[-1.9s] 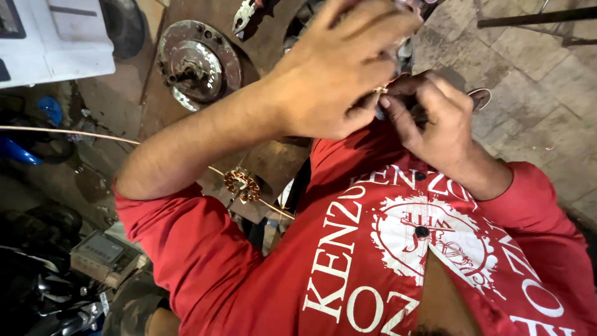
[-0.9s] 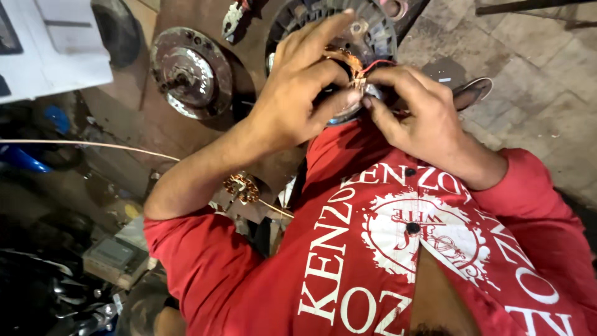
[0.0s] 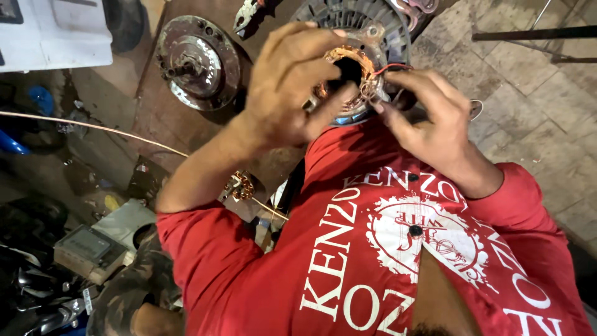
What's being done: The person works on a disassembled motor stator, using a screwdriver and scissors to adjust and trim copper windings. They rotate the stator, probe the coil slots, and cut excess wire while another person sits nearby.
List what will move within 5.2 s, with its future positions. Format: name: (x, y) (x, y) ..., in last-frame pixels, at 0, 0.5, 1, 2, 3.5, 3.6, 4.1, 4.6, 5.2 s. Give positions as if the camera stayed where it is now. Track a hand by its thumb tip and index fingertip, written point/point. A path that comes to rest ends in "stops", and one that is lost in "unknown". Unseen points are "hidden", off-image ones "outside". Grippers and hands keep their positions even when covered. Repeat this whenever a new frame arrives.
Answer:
copper-wound motor stator: (343, 77) (355, 82) (351, 82) (349, 93) (330, 76) (332, 74) (338, 67) (340, 59) (343, 60)
scissors with maroon handles: (415, 9) (415, 9) (415, 9) (415, 9) (452, 129) (459, 143) (439, 143) (421, 139) (385, 127)
left hand: (352, 87)/(333, 66) (385, 108)/(376, 39) (372, 98)/(366, 50) (374, 122)/(353, 62) (321, 131)/(311, 97) (338, 120)/(315, 107) (335, 107)/(326, 105) (336, 98)/(325, 101) (344, 101)/(327, 99)
right hand: (377, 105)/(388, 75) (420, 95)/(407, 92) (421, 76)/(410, 90) (475, 127)/(441, 125) (486, 175)/(446, 123) (498, 185)/(453, 129) (502, 191)/(443, 143) (484, 194)/(434, 143) (466, 158)/(411, 140)

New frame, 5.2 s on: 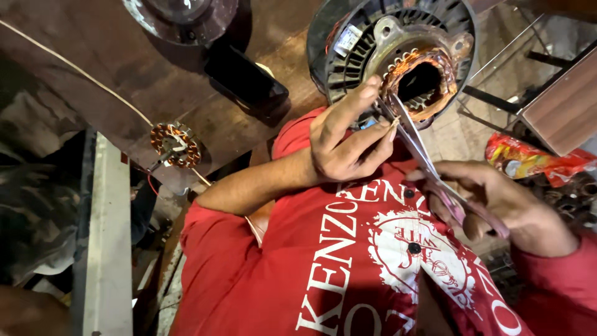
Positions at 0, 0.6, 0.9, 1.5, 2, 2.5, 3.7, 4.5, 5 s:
copper-wound motor stator: (420, 84) (423, 81) (424, 80) (424, 79) (438, 78) (421, 89) (411, 88) stops
scissors with maroon handles: (434, 175) (419, 147) (415, 142) (419, 141) (527, 210) (447, 29) (475, 43) stops
left hand: (393, 126)/(383, 120) (394, 137)/(388, 133) (396, 137)/(388, 135) (393, 135)/(385, 135) (367, 143)/(359, 140) (381, 137)/(420, 101) (423, 123)/(417, 99) (427, 123)/(413, 95) (421, 110)/(412, 99)
right hand: (495, 231)/(417, 179) (477, 188)/(396, 158) (452, 197)/(389, 161) (444, 204)/(397, 160) (476, 239)/(472, 171) (443, 52)/(452, 26) (439, 119)/(458, 118) (428, 124)/(443, 116) unknown

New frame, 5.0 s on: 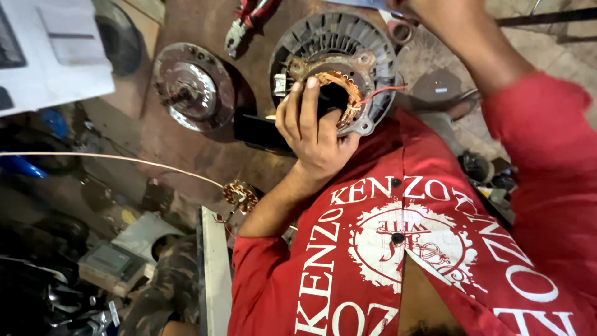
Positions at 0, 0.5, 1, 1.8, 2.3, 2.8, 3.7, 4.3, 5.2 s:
copper-wound motor stator: (332, 99) (327, 116) (324, 109) (323, 110) (322, 109) (321, 110) (317, 112) (324, 113) (326, 109)
green-handled screwdriver: hidden hidden (474, 157) (433, 100) (434, 102) (417, 97) (416, 100) (392, 72) (417, 102)
left hand: (354, 109)/(333, 108) (353, 152)/(314, 125) (349, 146)/(307, 117) (346, 142)/(305, 118) (343, 136)/(306, 121) (341, 134)/(304, 124) (342, 136)/(300, 125) (333, 134)/(305, 124) (338, 137)/(307, 125)

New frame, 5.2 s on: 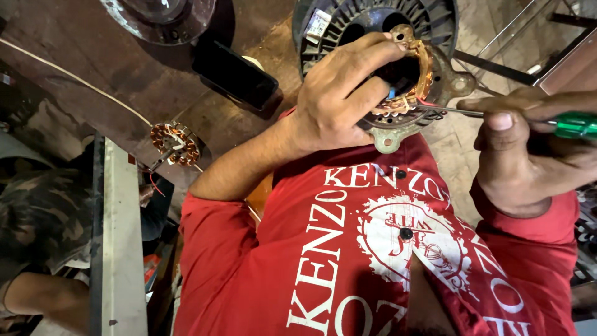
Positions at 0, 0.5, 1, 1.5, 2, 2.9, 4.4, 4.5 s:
copper-wound motor stator: (399, 79) (399, 83) (401, 85) (404, 85) (406, 81) (401, 73) (399, 67) (400, 67)
green-handled screwdriver: (532, 120) (532, 74) (567, 95) (524, 154) (457, 153) (462, 140) (460, 121) (460, 120)
left hand: (402, 119)/(376, 89) (390, 109)/(377, 89) (397, 117)/(377, 91) (378, 100)/(387, 86) (384, 143)/(410, 68) (384, 113)/(390, 38) (388, 106)/(397, 35) (389, 107)/(398, 35)
right hand: (500, 121)/(507, 111) (502, 65)/(520, 74) (574, 100)/(567, 98) (504, 188)/(505, 150) (448, 165)/(435, 128) (450, 148)/(435, 117) (444, 131)/(430, 112) (446, 131)/(430, 112)

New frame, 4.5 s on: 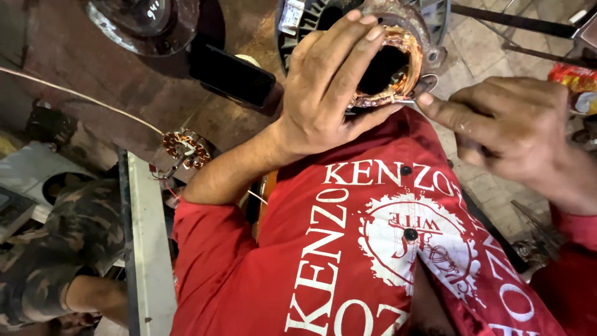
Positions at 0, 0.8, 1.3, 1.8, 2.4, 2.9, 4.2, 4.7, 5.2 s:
copper-wound motor stator: (384, 65) (382, 67) (379, 67) (381, 77) (386, 71) (387, 71) (384, 76) (385, 72) (386, 79)
green-handled screwdriver: (462, 110) (453, 99) (463, 99) (452, 107) (460, 126) (464, 132) (474, 127) (457, 139) (458, 134)
left hand: (381, 105)/(373, 35) (386, 108)/(371, 38) (379, 107)/(369, 36) (378, 114)/(375, 46) (381, 113)/(378, 47) (383, 112)/(380, 47) (386, 124)/(405, 112) (384, 107)/(392, 92) (385, 119)/(369, 85)
right hand: (447, 123)/(428, 105) (449, 119)/(421, 103) (445, 120)/(424, 97) (460, 107)/(423, 109) (444, 131)/(422, 108) (441, 130)/(427, 112) (454, 142)/(444, 122) (439, 152)/(422, 119) (433, 143)/(421, 115)

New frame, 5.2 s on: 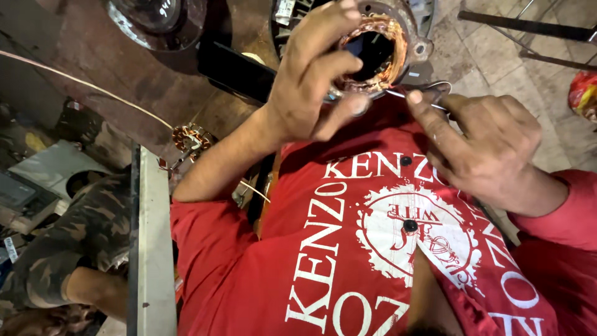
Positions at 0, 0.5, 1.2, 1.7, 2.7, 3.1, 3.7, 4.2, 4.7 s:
copper-wound motor stator: (371, 52) (371, 46) (371, 40) (366, 41) (371, 44) (370, 39) (371, 41) (365, 37) (361, 39)
green-handled screwdriver: (448, 112) (441, 104) (451, 97) (442, 79) (442, 87) (439, 90) (439, 92) (447, 84) (441, 94)
left hand: (375, 96)/(357, 60) (366, 89)/(358, 65) (376, 74)/(363, 55) (376, 74)/(359, 59) (358, 89)/(355, 65) (358, 89)/(363, 62) (356, 86)/(362, 64) (362, 87)/(372, 61) (360, 57)/(347, 48)
right hand: (426, 125)/(410, 92) (430, 112)/(408, 88) (419, 122)/(415, 84) (456, 86)/(424, 81) (433, 101)/(414, 83) (414, 120)/(407, 81) (422, 108)/(408, 83) (424, 78)/(413, 62) (427, 91)/(417, 80)

